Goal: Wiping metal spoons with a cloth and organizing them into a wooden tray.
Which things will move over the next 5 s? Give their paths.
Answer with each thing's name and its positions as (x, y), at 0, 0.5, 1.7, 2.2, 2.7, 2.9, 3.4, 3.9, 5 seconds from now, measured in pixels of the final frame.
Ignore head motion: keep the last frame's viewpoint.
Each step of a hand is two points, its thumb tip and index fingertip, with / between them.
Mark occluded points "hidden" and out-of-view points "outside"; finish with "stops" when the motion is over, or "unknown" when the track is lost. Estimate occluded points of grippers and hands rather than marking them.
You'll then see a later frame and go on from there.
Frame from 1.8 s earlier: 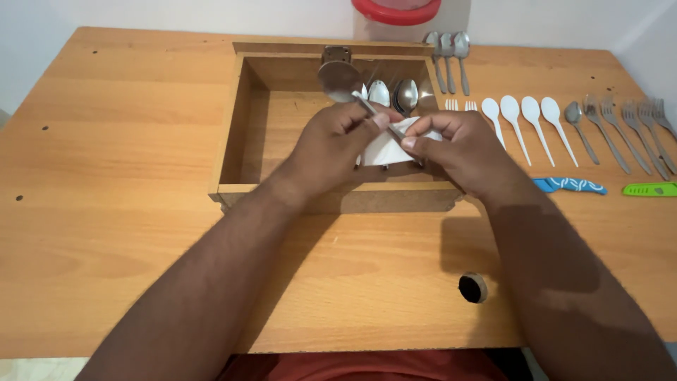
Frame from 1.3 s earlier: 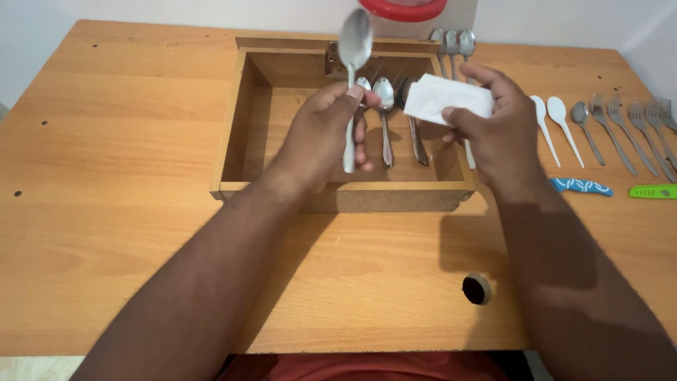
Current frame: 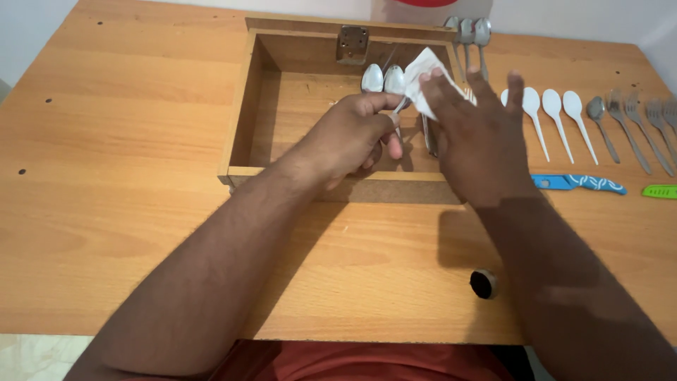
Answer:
metal spoon: (403, 104) (404, 100) (405, 103) (406, 107) (408, 110) (408, 108) (402, 102) (399, 91) (399, 89)
white wiping cloth: (426, 81) (431, 80) (431, 81) (420, 91) (425, 84) (434, 72) (409, 85) (384, 119) (383, 115)
left hand: (392, 122)/(404, 100) (392, 117)/(405, 98) (393, 118)/(407, 103) (394, 121)/(408, 104) (396, 129)/(412, 105) (398, 124)/(414, 104) (395, 96)/(405, 122) (352, 58)/(407, 96) (346, 55)/(403, 89)
right hand: (429, 123)/(426, 78) (436, 127)/(430, 82) (444, 126)/(427, 85) (435, 135)/(413, 98) (428, 126)/(419, 86) (437, 124)/(431, 77) (415, 138)/(399, 101) (391, 164)/(358, 133) (392, 157)/(363, 131)

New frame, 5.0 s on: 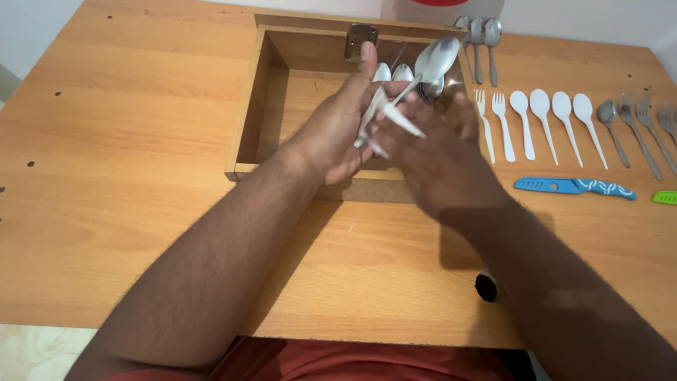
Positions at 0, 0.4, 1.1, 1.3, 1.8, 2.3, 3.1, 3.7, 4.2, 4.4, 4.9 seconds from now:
metal spoon: (408, 89) (417, 91) (416, 107) (418, 109) (418, 112) (420, 109) (418, 115) (418, 106) (415, 106) (419, 103) (419, 102)
white wiping cloth: (391, 114) (411, 87) (439, 77) (443, 76) (433, 86) (445, 79) (435, 88) (466, 69) (435, 83) (444, 75) (453, 68)
left hand: (357, 53)/(412, 89) (403, 103)/(417, 107) (405, 127)/(423, 118) (405, 131)/(431, 115) (410, 130)/(427, 132) (406, 131)/(431, 117) (405, 136)/(429, 123) (404, 113)/(426, 112) (412, 115)/(422, 126) (411, 113)/(425, 125) (411, 110)/(428, 122)
right hand: (400, 156)/(371, 130) (423, 139)/(398, 101) (439, 119)/(430, 83) (435, 117)/(435, 85) (440, 130)/(422, 96) (450, 125)/(436, 83) (437, 132)/(423, 98) (479, 114)/(460, 69) (443, 120)/(430, 87) (464, 114)/(446, 76) (462, 113)/(455, 66)

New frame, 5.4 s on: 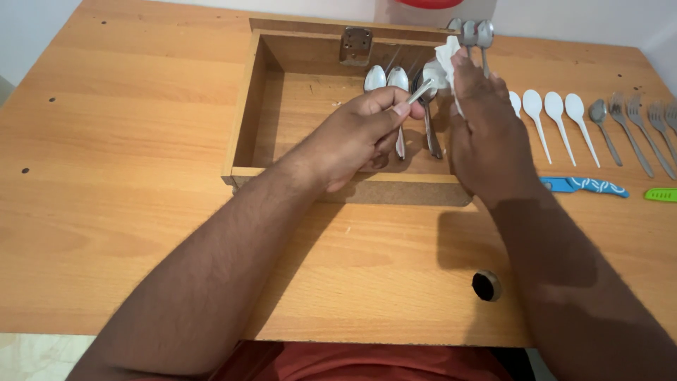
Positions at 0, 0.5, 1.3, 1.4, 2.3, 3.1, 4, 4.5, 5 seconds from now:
metal spoon: (414, 97) (421, 112) (409, 108) (407, 108) (406, 109) (423, 115) (410, 100) (412, 99) (415, 116)
white wiping cloth: (450, 66) (434, 77) (422, 85) (419, 87) (419, 93) (436, 87) (431, 83) (446, 80) (426, 90)
left hand: (404, 104)/(423, 113) (416, 125)/(426, 135) (407, 117)/(420, 127) (404, 114)/(417, 126) (396, 120)/(404, 133) (404, 136)/(423, 139) (397, 111)/(418, 117) (399, 107)/(421, 115) (407, 126)/(422, 136)
right hand: (459, 110)/(452, 60) (445, 115)/(436, 77) (434, 123)/(419, 83) (433, 129)/(417, 86) (430, 133)/(411, 101) (444, 119)/(439, 75) (440, 126)/(429, 77) (446, 122)/(449, 67) (430, 129)/(424, 90)

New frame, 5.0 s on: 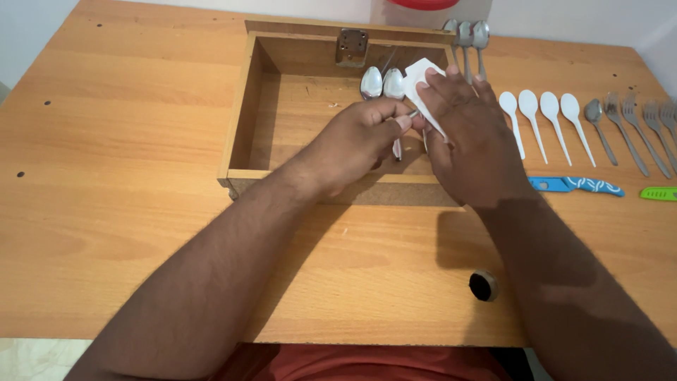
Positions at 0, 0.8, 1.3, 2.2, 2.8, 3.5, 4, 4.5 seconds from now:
metal spoon: (411, 115) (403, 108) (394, 94) (405, 94) (416, 112) (416, 104) stops
white wiping cloth: (422, 90) (423, 85) (392, 115) (407, 86) (434, 75) (449, 73) (441, 81) (457, 85)
left hand: (403, 126)/(419, 136) (396, 117)/(407, 104) (369, 68)/(415, 97) (395, 112)/(411, 101) (401, 124)/(421, 128) (400, 112)/(421, 119) (402, 112)/(418, 120) (396, 109)/(415, 118)
right hand: (426, 128)/(421, 90) (434, 129)/(419, 97) (395, 156)/(366, 129) (420, 133)/(401, 99) (442, 117)/(435, 70) (452, 110)/(453, 63) (446, 113)/(442, 71) (470, 113)/(456, 72)

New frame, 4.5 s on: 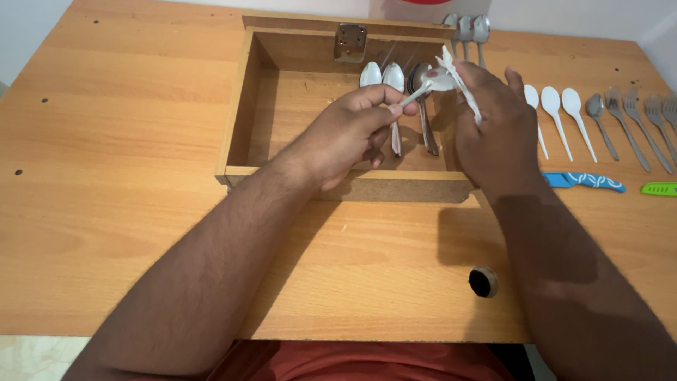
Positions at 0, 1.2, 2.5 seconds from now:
white wiping cloth: (457, 79) (442, 70) (426, 84)
left hand: (396, 104)/(415, 113) (403, 107)/(418, 118) (404, 116)/(417, 127)
right hand: (471, 108)/(456, 66) (444, 109)/(443, 57) (437, 116)/(426, 75)

